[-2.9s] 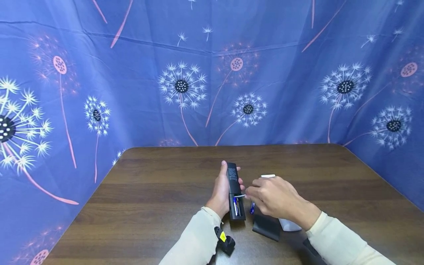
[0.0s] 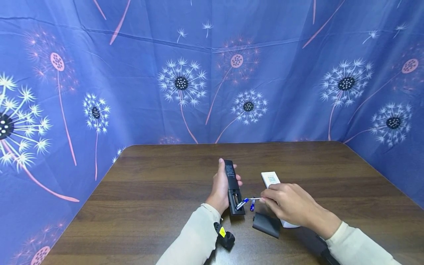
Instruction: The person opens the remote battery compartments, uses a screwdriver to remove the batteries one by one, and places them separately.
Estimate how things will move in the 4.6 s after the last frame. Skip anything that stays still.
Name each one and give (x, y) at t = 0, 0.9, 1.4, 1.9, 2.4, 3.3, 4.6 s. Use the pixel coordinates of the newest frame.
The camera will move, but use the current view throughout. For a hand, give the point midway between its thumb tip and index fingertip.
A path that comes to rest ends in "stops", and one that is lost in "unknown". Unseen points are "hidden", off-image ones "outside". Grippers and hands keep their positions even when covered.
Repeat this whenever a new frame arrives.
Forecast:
yellow-handled screwdriver: (268, 199) (269, 201) (269, 199) (271, 199) (278, 194) (294, 192) (319, 191)
blue and silver battery: (242, 203) (248, 230) stops
right hand: (266, 203) (266, 205) (264, 203) (267, 202) (271, 197) (287, 193) (309, 190)

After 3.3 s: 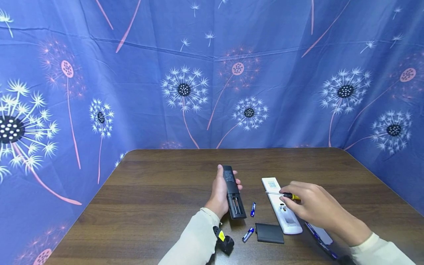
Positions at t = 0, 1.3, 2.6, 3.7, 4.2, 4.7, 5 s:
yellow-handled screwdriver: (293, 197) (319, 197) (333, 201) (337, 211) (341, 216) (340, 219) (340, 220)
right hand: (286, 197) (308, 195) (325, 198) (330, 206) (334, 210) unknown

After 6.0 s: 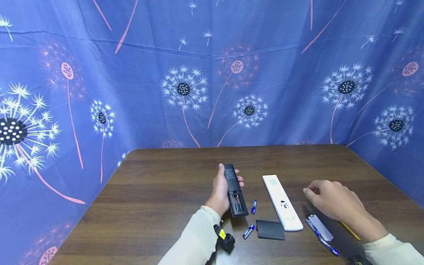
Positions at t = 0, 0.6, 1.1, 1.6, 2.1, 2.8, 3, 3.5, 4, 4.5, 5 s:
black remote control: (235, 190) (234, 188) (233, 188) (232, 188) (234, 188) (235, 189) (235, 189) (234, 190) (231, 192) (228, 197) (228, 202)
left hand: (234, 169) (233, 168) (231, 167) (232, 167) (234, 166) (237, 166) (237, 166) (222, 164) (210, 163) stops
right hand: (313, 193) (267, 193) (245, 189) (236, 185) (237, 183) (236, 186) (237, 188) (236, 192) (234, 195) (230, 203) (229, 209)

